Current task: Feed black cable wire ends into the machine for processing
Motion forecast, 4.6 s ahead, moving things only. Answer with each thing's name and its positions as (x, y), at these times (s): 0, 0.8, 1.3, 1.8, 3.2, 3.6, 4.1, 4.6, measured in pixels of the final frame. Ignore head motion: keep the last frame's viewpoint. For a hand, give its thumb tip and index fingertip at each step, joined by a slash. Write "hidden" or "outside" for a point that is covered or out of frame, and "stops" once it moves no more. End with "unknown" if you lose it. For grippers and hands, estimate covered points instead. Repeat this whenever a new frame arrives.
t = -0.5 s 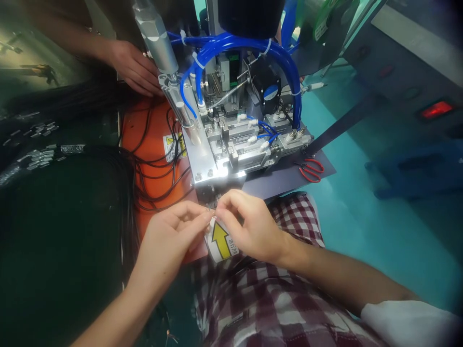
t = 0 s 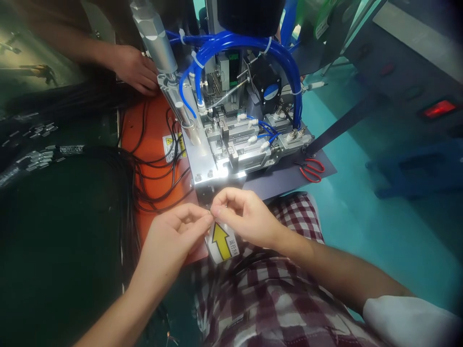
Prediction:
left hand: (216, 216)/(207, 226) (218, 218)/(211, 227) (217, 217)/(210, 224) (215, 216)/(210, 224) (213, 214)/(208, 222) (221, 213)/(215, 216) (218, 209)/(210, 216) (218, 208)/(209, 220)
right hand: (212, 211)/(215, 216) (212, 212)/(220, 217) (220, 209)/(217, 211) (223, 216)/(212, 219) (220, 214)/(226, 223) (222, 210)/(227, 216) (219, 211)/(222, 214) (218, 210)/(220, 214)

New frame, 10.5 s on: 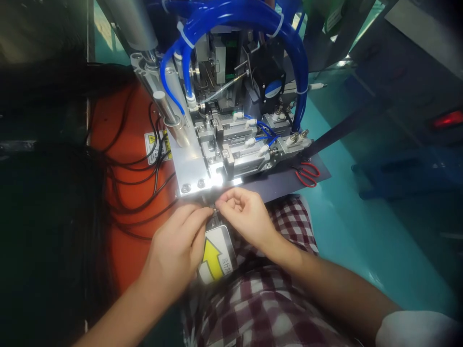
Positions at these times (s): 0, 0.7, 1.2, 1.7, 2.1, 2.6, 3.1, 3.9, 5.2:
left hand: (202, 221)/(213, 214) (200, 222)/(211, 214) (200, 222)/(210, 214) (199, 223)/(211, 213) (198, 222)/(211, 213) (198, 222)/(212, 214) (198, 221)/(212, 215) (189, 224)/(206, 217) (185, 228)/(203, 215)
right hand: (216, 205)/(220, 209) (220, 205)/(223, 211) (220, 205)/(223, 211) (225, 204)/(223, 208) (216, 205)/(218, 212) (215, 206)/(218, 212) (220, 204)/(223, 210) (219, 202)/(225, 213) (224, 197)/(226, 212)

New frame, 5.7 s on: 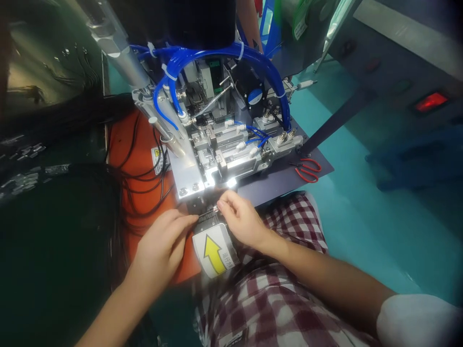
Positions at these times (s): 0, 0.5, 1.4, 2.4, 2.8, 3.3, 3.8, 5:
black cable with stripped wire ends: (203, 214) (184, 225) (169, 201) (159, 225) stops
black cable with stripped wire ends: hidden hidden hidden hidden hidden hidden (188, 269) (205, 230)
bunch of black cables: (114, 231) (114, 231) (114, 231) (133, 275) (148, 264) (136, 238) (142, 255) (123, 244)
left hand: (185, 227)/(196, 221) (165, 236)/(172, 232) (156, 225)/(168, 203) (117, 278)/(139, 277) (120, 262)/(131, 246) (118, 220)/(104, 200) (160, 269)/(176, 261) (201, 237)/(204, 240)
right hand: (219, 203)/(224, 213) (217, 202)/(224, 212) (270, 221)/(270, 231) (255, 277)/(266, 286) (189, 299)/(184, 292) (218, 284)/(209, 286) (224, 297)/(214, 271) (219, 232)/(218, 228)

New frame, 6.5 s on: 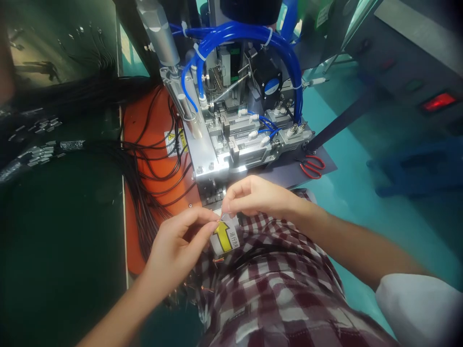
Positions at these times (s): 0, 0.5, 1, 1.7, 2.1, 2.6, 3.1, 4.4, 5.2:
black cable with stripped wire ends: (219, 218) (219, 213) (214, 218) (213, 214) (218, 215) (212, 212) (210, 211) (211, 220) (213, 210)
left hand: (216, 225)/(218, 225) (213, 220)/(216, 223) (206, 220)/(213, 225) (206, 224)/(211, 225) (214, 223)/(218, 225) (206, 219)/(205, 224) (205, 219)/(205, 220) (205, 223)/(208, 229) (210, 220)/(210, 210)
right hand: (225, 210)/(226, 214) (220, 215)/(232, 215) (219, 218)/(221, 219) (214, 217)/(221, 221) (221, 212)/(225, 215) (220, 216)/(229, 225) (218, 213)/(221, 222) (214, 223)/(216, 228) (213, 212)/(220, 219)

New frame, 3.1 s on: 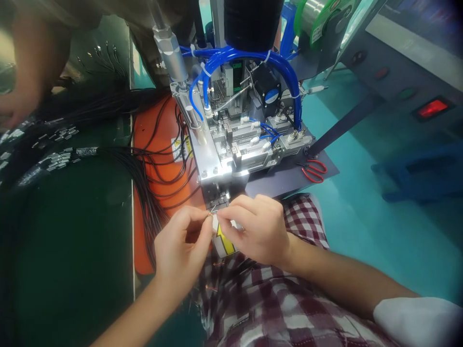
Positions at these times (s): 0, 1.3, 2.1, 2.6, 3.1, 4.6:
left hand: (210, 221)/(209, 222) (210, 224)/(213, 230) (214, 221)/(214, 213) (209, 212)/(203, 216) (207, 216)/(203, 216) (209, 214)/(203, 229)
right hand: (222, 215)/(225, 224) (218, 225)/(220, 229) (217, 214)/(223, 221) (215, 220)/(218, 230) (215, 219)/(218, 228) (209, 213)/(210, 215)

